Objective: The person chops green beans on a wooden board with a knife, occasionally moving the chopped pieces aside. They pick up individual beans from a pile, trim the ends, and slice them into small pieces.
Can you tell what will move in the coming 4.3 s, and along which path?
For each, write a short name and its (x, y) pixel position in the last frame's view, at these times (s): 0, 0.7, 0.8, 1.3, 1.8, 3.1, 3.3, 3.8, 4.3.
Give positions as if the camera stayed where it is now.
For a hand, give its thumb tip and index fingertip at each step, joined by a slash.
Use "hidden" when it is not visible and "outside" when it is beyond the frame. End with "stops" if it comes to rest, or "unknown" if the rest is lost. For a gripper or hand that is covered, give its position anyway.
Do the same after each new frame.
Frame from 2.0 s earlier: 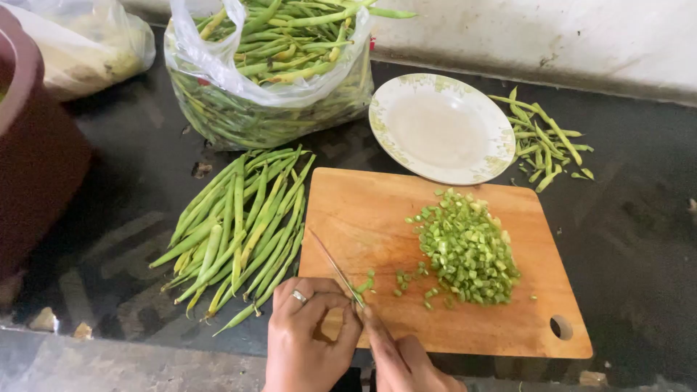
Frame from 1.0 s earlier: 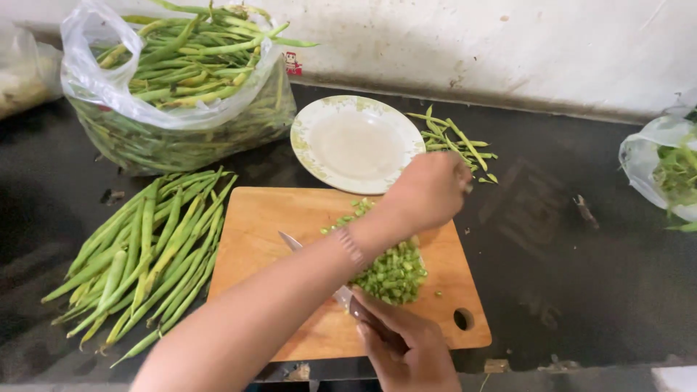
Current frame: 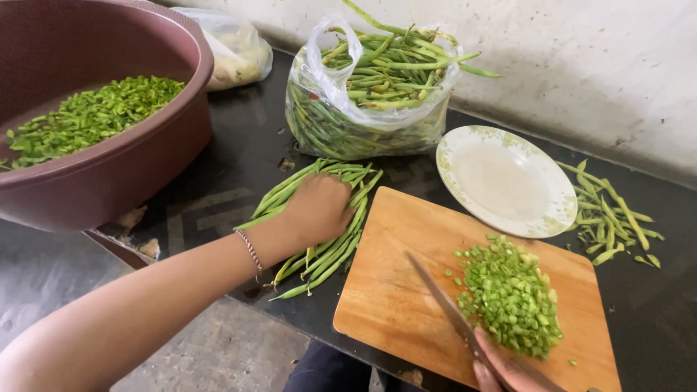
kitchen knife with brown handle: (462, 327) (471, 325) (473, 327) (458, 329) (425, 339) (387, 247) (374, 238) (658, 134) (597, 256)
single green bean: hidden (388, 179) (403, 191) (402, 286) (396, 287) (342, 329) (346, 329) (359, 318) (426, 289)
left hand: (350, 213)/(336, 206) (375, 201)/(364, 196) (384, 213)/(371, 206) (387, 303)/(386, 287) (385, 301)/(383, 293) (343, 324)/(340, 319) (345, 327)/(339, 324) (358, 312)/(354, 307) (412, 298)/(417, 282)
right hand: (489, 356)/(478, 361) (490, 361)/(497, 330) (488, 363)/(497, 333) (473, 375)/(486, 342) (442, 387)/(443, 358) (414, 278)/(420, 275) (406, 274)/(408, 270) (648, 187)/(659, 184) (603, 313)/(571, 300)

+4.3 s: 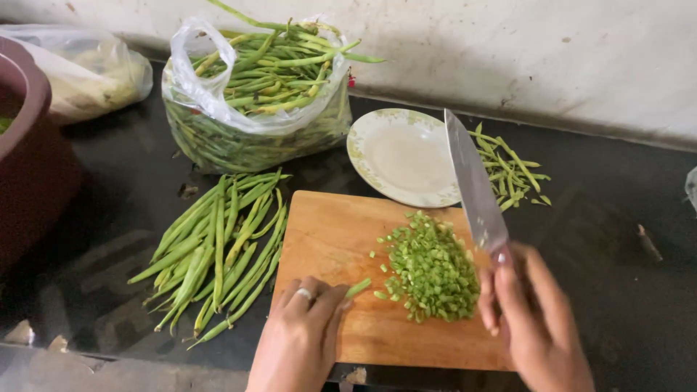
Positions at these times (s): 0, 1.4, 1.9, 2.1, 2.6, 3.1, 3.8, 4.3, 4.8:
kitchen knife with brown handle: (488, 223) (376, 318) (371, 302) (387, 319) (383, 325) (356, 300) (374, 323) (358, 308) (376, 320)
single green bean: (352, 292) (357, 289) (349, 290) (346, 291) (344, 290) (341, 290) (332, 315) (334, 313) (335, 304)
left hand: (340, 304)/(342, 288) (350, 304)/(351, 297) (348, 303)/(344, 298) (345, 302)/(339, 298) (344, 303)/(341, 295) (343, 304)/(336, 296) (340, 305)/(334, 303) (339, 308)/(337, 301) (341, 304)/(336, 291)
right hand: (500, 273)/(477, 267) (393, 357)/(392, 343) (397, 336)/(384, 312) (405, 352)/(406, 341) (401, 355)/(406, 337) (384, 343)/(375, 319) (392, 359)/(395, 343) (385, 349)/(373, 325) (394, 355)/(400, 333)

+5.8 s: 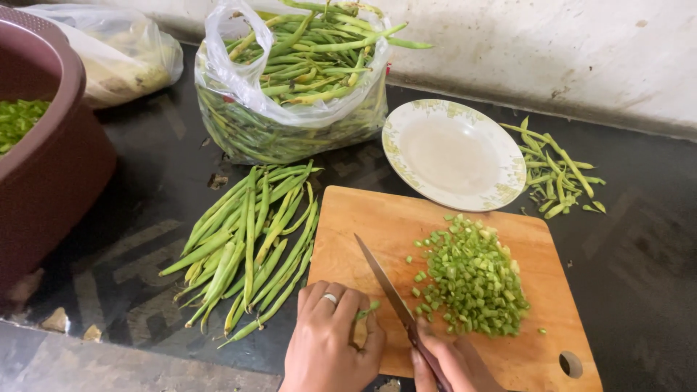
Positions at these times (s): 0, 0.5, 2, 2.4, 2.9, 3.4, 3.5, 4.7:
kitchen knife with brown handle: (402, 311) (398, 323) (383, 316) (393, 319) (405, 325) (394, 329) (393, 330) (409, 333)
single green bean: (365, 311) (372, 300) (353, 320) (365, 321) (379, 303) (377, 305) (376, 309) (375, 314)
right hand: (423, 345)/(423, 328) (417, 363)/(423, 347) (406, 359)/(405, 334) (409, 360)/(412, 337) (422, 372)/(430, 347) (413, 386)/(412, 350) (410, 373)/(415, 382) (433, 377)/(439, 357)

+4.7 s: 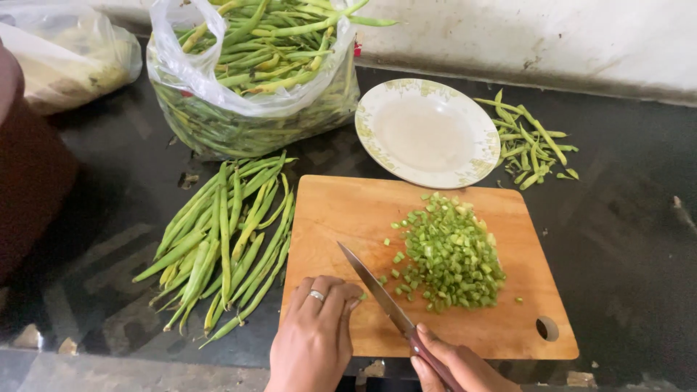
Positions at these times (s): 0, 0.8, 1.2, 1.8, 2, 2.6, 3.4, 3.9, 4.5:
kitchen knife with brown handle: (396, 315) (398, 324) (397, 318) (383, 310) (371, 288) (395, 316) (382, 305) (379, 295) (379, 303)
single green bean: (359, 297) (365, 291) (367, 293) (365, 293) (365, 294) (351, 310) (353, 295) stops
left hand: (351, 300)/(354, 294) (356, 298)/(352, 292) (359, 300)/(358, 302) (360, 306)/(361, 304) (357, 305)/(359, 305) (356, 302)/(355, 300) (353, 304)/(352, 302) stops
right hand: (421, 355)/(426, 335) (414, 364)/(408, 342) (413, 365)/(422, 331) (399, 351)/(404, 327) (389, 334)/(384, 301) (413, 359)/(407, 332) (400, 340)/(402, 318) stops

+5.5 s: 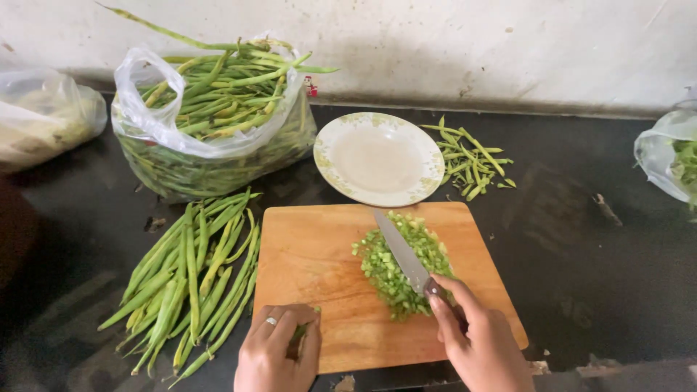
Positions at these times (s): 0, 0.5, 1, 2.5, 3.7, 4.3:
kitchen knife with brown handle: (418, 275) (443, 268) (424, 246) (420, 274) (357, 319) (369, 325)
single green bean: (302, 329) (301, 329) (302, 326) (319, 311) (328, 306) (327, 311)
left hand: (313, 320)/(309, 319) (313, 319)/(311, 315) (313, 319)/(312, 313) (304, 298)/(289, 302) (331, 316)/(333, 307) (330, 310)/(327, 306)
right hand: (430, 297)/(431, 274) (471, 285)/(446, 271) (436, 269)/(435, 240) (433, 311)/(442, 268) (372, 353)/(365, 347) (393, 360)/(395, 351)

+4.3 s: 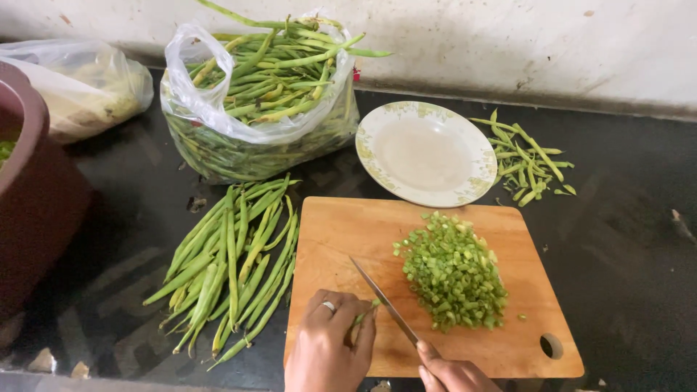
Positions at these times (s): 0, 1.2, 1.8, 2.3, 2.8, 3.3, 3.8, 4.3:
kitchen knife with brown handle: (403, 327) hidden hidden (395, 324) (409, 329) (392, 329) (382, 321) (389, 322)

